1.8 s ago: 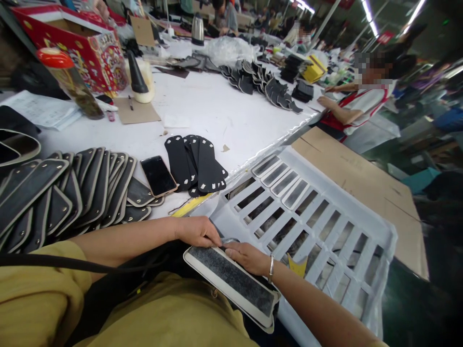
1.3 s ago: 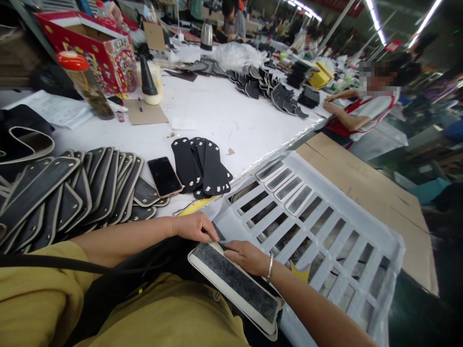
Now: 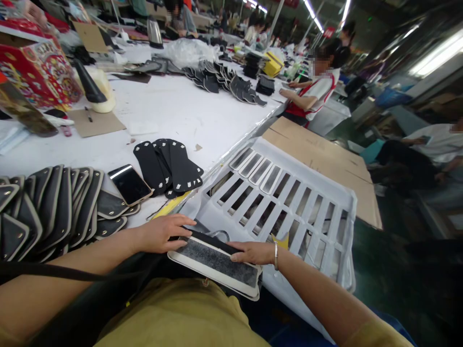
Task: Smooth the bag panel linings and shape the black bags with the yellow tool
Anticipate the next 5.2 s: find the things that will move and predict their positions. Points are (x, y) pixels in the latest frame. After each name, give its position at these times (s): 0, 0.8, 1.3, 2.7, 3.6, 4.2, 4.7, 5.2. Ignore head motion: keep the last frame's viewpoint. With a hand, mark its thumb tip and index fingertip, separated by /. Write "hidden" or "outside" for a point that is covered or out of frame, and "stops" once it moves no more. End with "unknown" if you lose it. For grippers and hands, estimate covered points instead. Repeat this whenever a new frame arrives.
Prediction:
black bag with grey panel: (213, 263) (215, 276) (215, 268) (215, 269) (214, 270) (215, 270) (214, 267) (214, 265)
left hand: (184, 241)/(192, 238) (204, 262)/(219, 244) (233, 294)/(232, 295) (234, 292)/(229, 297) (231, 286)/(230, 289) (215, 285)/(217, 280) (213, 279)/(212, 281) (212, 279)/(212, 280)
right hand: (232, 259)/(222, 245) (232, 275)/(228, 256) (252, 306)/(248, 304) (255, 303)/(250, 306) (255, 297)/(257, 286) (241, 317)/(235, 293) (237, 312)/(231, 290) (235, 307)/(229, 286)

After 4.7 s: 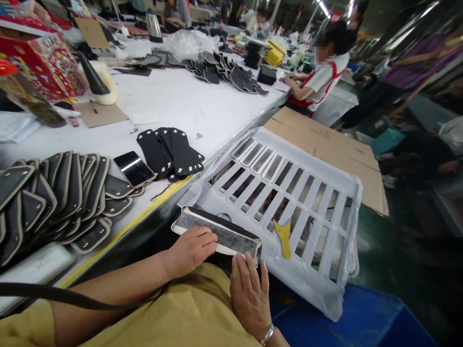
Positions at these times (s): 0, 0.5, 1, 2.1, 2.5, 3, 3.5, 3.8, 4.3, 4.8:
left hand: (215, 249)/(214, 251) (213, 249)/(213, 251) (217, 248)/(213, 246) (193, 235)/(189, 233) (183, 229)/(183, 228) (177, 231)/(175, 235) (176, 228)/(172, 234) (175, 227)/(173, 232) (167, 224)/(171, 220) (183, 237)/(193, 225)
right hand: (237, 279)/(232, 260) (235, 275)/(230, 257) (226, 267)/(225, 249) (212, 257)/(214, 239) (208, 254)/(210, 236) (206, 258)/(207, 241) (200, 250)/(199, 234) (189, 242)/(186, 226) (177, 240)/(176, 220) (232, 268)/(232, 243)

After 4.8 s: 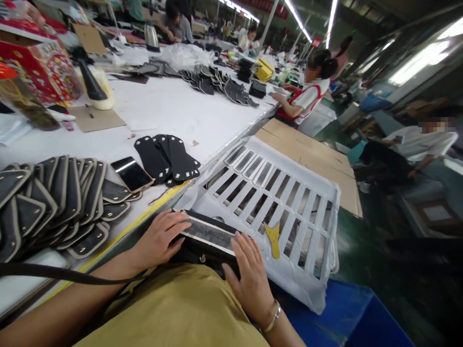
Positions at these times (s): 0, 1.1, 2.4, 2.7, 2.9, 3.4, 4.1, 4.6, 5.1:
yellow forked shaping tool: (273, 237) (273, 237) (273, 237) (274, 238) (270, 236) (275, 237) (262, 269) (257, 266) (255, 267)
left hand: (182, 239)/(192, 228) (224, 249)/(235, 250) (230, 268)/(239, 233) (243, 277)/(248, 237) (242, 269)/(248, 239) (241, 265)/(247, 243) (242, 270)/(244, 247) (263, 233)/(258, 248) (259, 225)/(255, 252)
right hand: (227, 266)/(228, 243) (244, 266)/(245, 254) (273, 229)/(267, 224) (279, 246)/(282, 246) (274, 244)/(280, 243) (276, 240)/(276, 240) (273, 254)/(273, 272) (267, 244)/(265, 256) (262, 241)/(261, 252)

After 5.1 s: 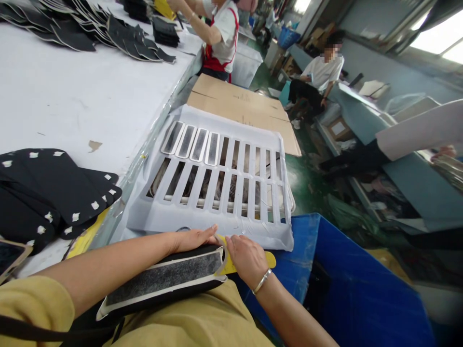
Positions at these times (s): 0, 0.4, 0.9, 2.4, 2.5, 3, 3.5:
black bag with grey panel: (165, 277) (164, 278) hidden (170, 280) (172, 280) (176, 281) (173, 283)
yellow forked shaping tool: (233, 257) (231, 254) (233, 253) (238, 249) (240, 250) (247, 263) (285, 269)
right hand: (228, 238)/(231, 248) (224, 235)/(227, 242) (221, 236)/(226, 242) (215, 238)/(221, 240) (216, 238)/(221, 241) (220, 246)/(226, 251) (248, 219)/(239, 235)

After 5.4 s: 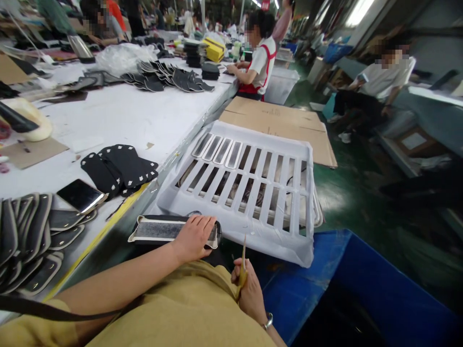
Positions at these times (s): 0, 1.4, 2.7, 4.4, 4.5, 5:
yellow forked shaping tool: (242, 276) (226, 245) (221, 247) (218, 237) (220, 235) (247, 221)
right hand: (241, 264)/(229, 271) (227, 249)/(232, 249) (220, 247)/(225, 250) (218, 236)/(219, 240) (220, 234)/(222, 239) (235, 215)/(233, 221)

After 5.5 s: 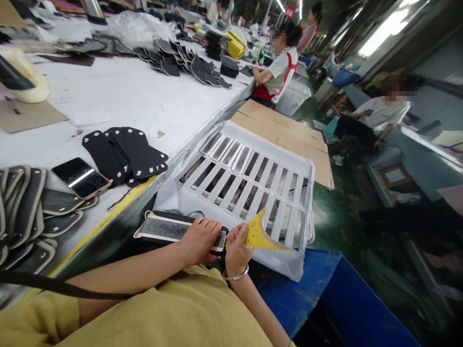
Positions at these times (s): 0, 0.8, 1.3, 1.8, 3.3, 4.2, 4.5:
yellow forked shaping tool: (255, 235) (250, 239) (259, 246) (252, 248) (160, 211) stops
left hand: (217, 254)/(220, 231) (218, 260)/(222, 230) (219, 263)/(227, 228) (207, 266)/(217, 228) (124, 206)/(157, 209) (140, 220)/(151, 220) (139, 214)/(155, 212)
right hand: (246, 224)/(238, 232) (242, 230)/(233, 234) (248, 241)/(246, 243) (246, 236)/(238, 249) (145, 199)/(160, 204) (141, 207)/(156, 207) (145, 204)/(161, 208)

